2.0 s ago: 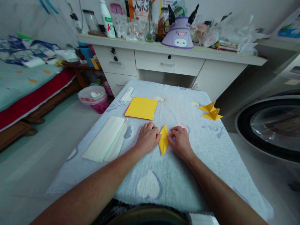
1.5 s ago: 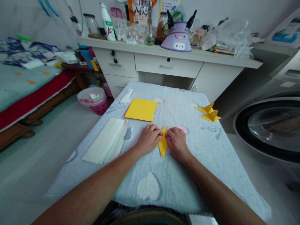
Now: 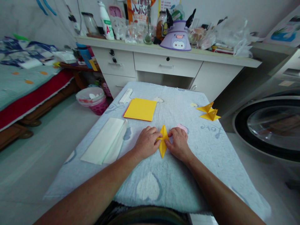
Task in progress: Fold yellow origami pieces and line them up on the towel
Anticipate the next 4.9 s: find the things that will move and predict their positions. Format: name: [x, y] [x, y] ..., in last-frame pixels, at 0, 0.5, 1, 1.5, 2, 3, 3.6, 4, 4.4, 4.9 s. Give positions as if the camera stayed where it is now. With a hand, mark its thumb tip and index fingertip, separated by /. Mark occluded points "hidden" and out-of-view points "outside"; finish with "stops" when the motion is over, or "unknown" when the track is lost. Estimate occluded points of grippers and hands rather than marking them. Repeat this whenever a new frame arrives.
yellow origami crane: [163, 141] [163, 141] [162, 141] [164, 135] [164, 138] [162, 141] [162, 135] stops
left hand: [159, 140]/[162, 138] [159, 140]/[162, 138] [162, 137]/[160, 138] [164, 135]/[163, 133] [161, 135]/[159, 131] [154, 145]/[161, 139] [158, 138]/[157, 140] [158, 138]/[156, 140] [156, 137]/[158, 134] [159, 137]/[162, 132]
right hand: [167, 140]/[168, 137] [166, 140]/[165, 133] [165, 140]/[165, 133] [168, 143]/[163, 134] [168, 137]/[170, 138] [167, 144]/[164, 142] [166, 137]/[166, 140] [166, 136]/[167, 139] [166, 136]/[167, 137] [164, 136]/[164, 136]

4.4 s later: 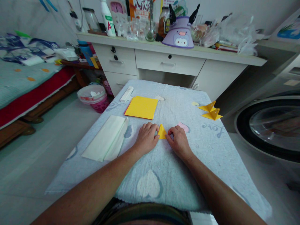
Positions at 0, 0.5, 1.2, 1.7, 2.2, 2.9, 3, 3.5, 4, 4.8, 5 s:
yellow origami crane: [162, 133] [162, 132] [162, 134] [163, 133] [163, 139] stops
left hand: [157, 136]/[159, 133] [159, 135]/[163, 131] [157, 137]/[162, 128] [156, 133]/[158, 129] [160, 137]/[159, 136] [164, 138]/[165, 136] [165, 136]/[166, 137] [164, 136]/[165, 138] [163, 137]/[165, 140] [166, 138]/[168, 141] [167, 138]/[168, 141]
right hand: [167, 135]/[168, 136] [165, 135]/[165, 134] [168, 136]/[169, 131] [172, 133]/[169, 133] [169, 137]/[168, 136] [168, 139]/[167, 137] [169, 137]/[168, 134] [170, 136]/[170, 136] [168, 138]/[169, 138] [171, 138]/[171, 142] [171, 139]/[172, 141]

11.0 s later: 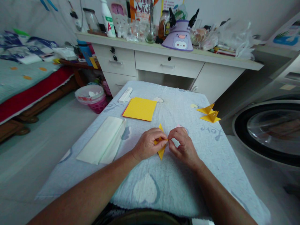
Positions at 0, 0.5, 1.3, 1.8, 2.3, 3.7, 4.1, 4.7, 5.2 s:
yellow origami crane: [161, 143] [162, 143] [165, 143] [170, 141] [166, 140] [172, 134] [176, 133] [166, 142] [164, 145]
left hand: [166, 141]/[167, 143] [166, 140]/[166, 143] [167, 139]/[166, 141] [166, 143]/[166, 130] [163, 136]/[165, 131] [156, 131]/[156, 123] [157, 133]/[157, 123] [163, 134]/[165, 131] [162, 134]/[164, 136]
right hand: [170, 141]/[169, 142] [169, 142]/[168, 141] [170, 137]/[171, 137] [177, 134]/[177, 137] [178, 133]/[174, 129] [175, 134]/[175, 136] [178, 132]/[178, 134] [170, 140]/[168, 140] [169, 143]/[166, 142]

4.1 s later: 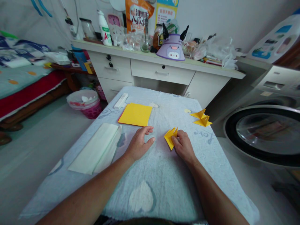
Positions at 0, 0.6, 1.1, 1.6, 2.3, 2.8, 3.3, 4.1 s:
yellow origami crane: [171, 137] [162, 147] [160, 151] stops
left hand: [152, 138]/[153, 129] [158, 139]/[160, 137] [157, 140]/[159, 141] [157, 141]/[159, 144] stops
right hand: [173, 136]/[173, 139] [166, 145]/[164, 145] [164, 148]/[161, 147] [161, 143]/[160, 144] [161, 144]/[160, 145] [161, 145]/[159, 146] [161, 145]/[160, 148] [163, 145]/[162, 147]

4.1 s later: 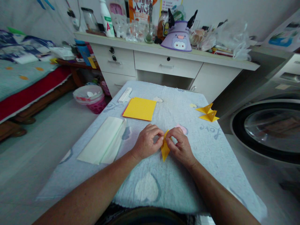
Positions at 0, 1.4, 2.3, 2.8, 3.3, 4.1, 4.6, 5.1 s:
yellow origami crane: [165, 146] [179, 132] [214, 125] stops
left hand: [161, 137]/[163, 139] [155, 133]/[160, 133] [156, 135]/[160, 135] [156, 136]/[160, 135] [157, 136]/[161, 137] [156, 136]/[160, 136] [153, 135]/[157, 134] [153, 132]/[156, 131]
right hand: [168, 139]/[167, 141] [183, 131]/[183, 131] [219, 128]/[219, 127] [219, 128]/[217, 128] [219, 130]/[217, 129] [193, 127]/[191, 125] [183, 129]/[182, 127] [183, 129]/[182, 127]

